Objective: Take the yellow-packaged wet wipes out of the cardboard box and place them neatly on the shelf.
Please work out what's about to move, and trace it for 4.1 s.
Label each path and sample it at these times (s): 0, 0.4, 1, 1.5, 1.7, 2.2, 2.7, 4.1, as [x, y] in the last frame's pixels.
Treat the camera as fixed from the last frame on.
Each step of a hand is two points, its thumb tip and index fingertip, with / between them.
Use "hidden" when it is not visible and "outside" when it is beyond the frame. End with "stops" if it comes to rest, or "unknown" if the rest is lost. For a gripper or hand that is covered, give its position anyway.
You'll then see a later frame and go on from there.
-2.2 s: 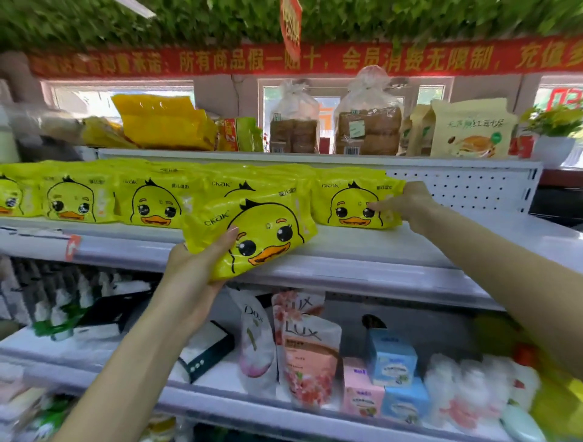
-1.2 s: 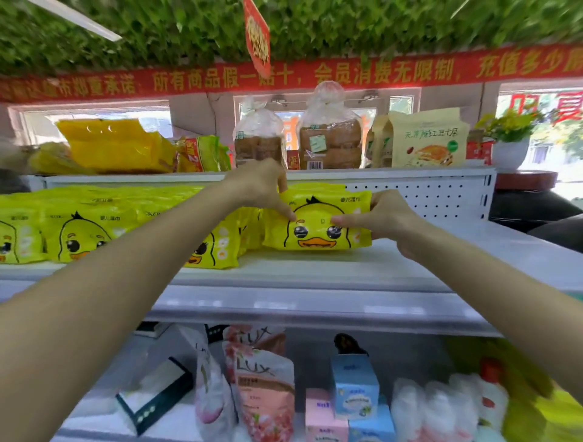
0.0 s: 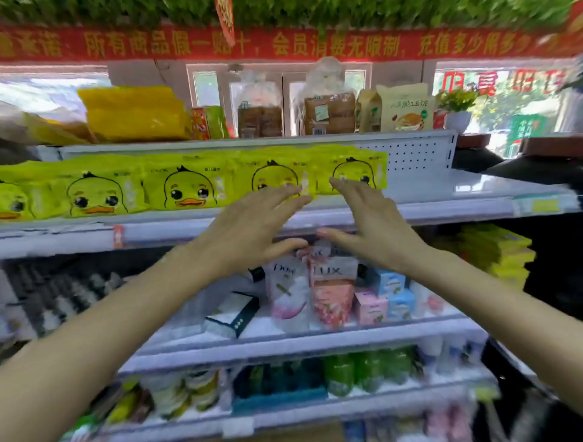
left hand: [307, 243]/[304, 199] [201, 436]/[207, 362] outside outside outside outside outside outside
right hand: [312, 231]/[329, 179] outside/[247, 382] outside outside outside outside outside outside

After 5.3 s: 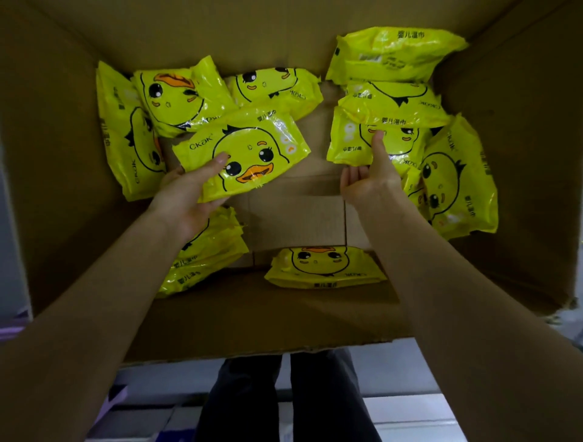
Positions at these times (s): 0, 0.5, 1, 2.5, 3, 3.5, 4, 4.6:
yellow duck wet wipes pack: [244, 153] [227, 170] [219, 148] hidden hidden hidden hidden hidden
yellow duck wet wipes pack: [375, 142] [350, 177] [508, 271] hidden hidden hidden hidden hidden
left hand: [227, 154]/[213, 152] [202, 150]/[202, 149] [154, 37]/[182, 100] unknown
right hand: [374, 121]/[361, 147] [345, 173]/[348, 189] unknown

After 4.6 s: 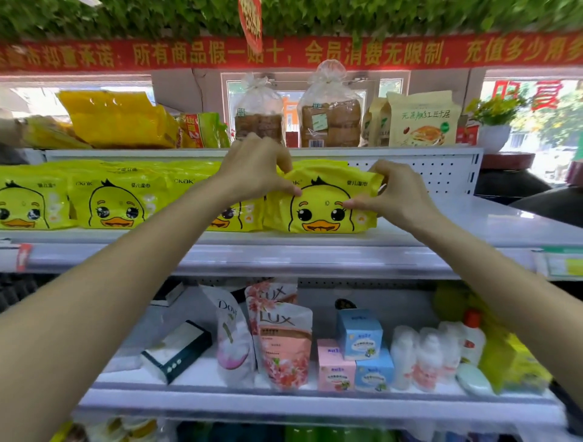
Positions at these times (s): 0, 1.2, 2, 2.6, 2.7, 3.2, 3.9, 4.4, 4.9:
yellow duck wet wipes pack: [321, 200] [273, 226] hidden hidden hidden hidden hidden hidden hidden
left hand: [306, 188]/[290, 168] [155, 371]/[165, 299] outside outside outside outside outside outside outside
right hand: [339, 202]/[360, 182] [153, 392]/[192, 301] outside outside outside outside outside outside outside

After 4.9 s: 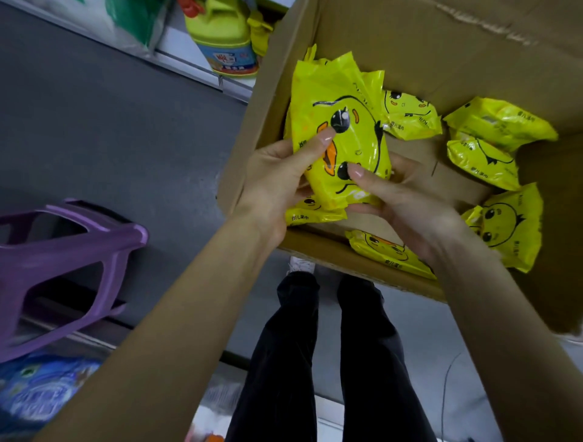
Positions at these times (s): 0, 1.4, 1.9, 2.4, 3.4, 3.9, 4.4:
yellow duck wet wipes pack: [339, 132] [300, 136] [300, 139] [221, 137] outside hidden hidden
left hand: [332, 139]/[334, 146] [245, 119]/[278, 123] [258, 121]/[278, 117] [197, 141]/[206, 132] outside unknown
right hand: [351, 168]/[342, 149] [367, 143]/[346, 163] [334, 166]/[339, 157] [351, 194]/[359, 204] unknown

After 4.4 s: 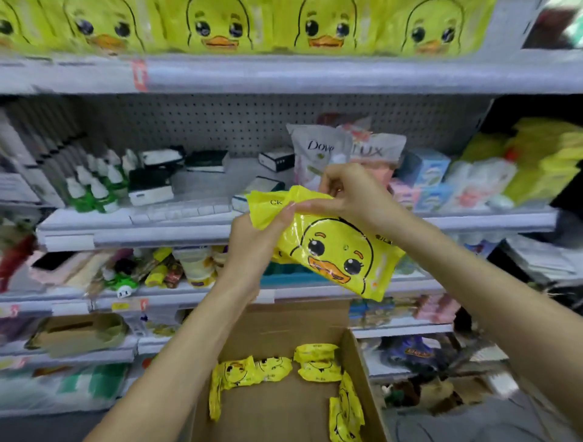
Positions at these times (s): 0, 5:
yellow duck wet wipes pack: [270, 211] outside
left hand: [293, 202]/[298, 213] outside
right hand: [293, 205]/[325, 200] outside

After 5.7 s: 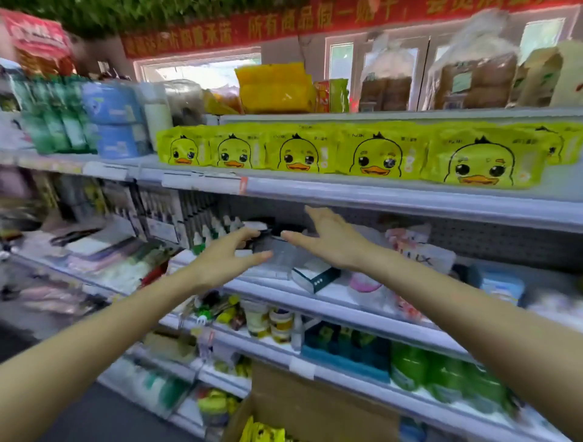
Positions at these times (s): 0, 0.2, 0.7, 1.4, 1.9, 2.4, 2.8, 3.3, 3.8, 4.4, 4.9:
left hand: [271, 250]/[263, 229] [269, 287]/[259, 264] [246, 377]/[245, 364] outside outside outside outside outside outside outside outside
right hand: [280, 232]/[304, 203] [264, 274]/[288, 245] [257, 375]/[285, 355] outside outside outside outside outside outside outside outside

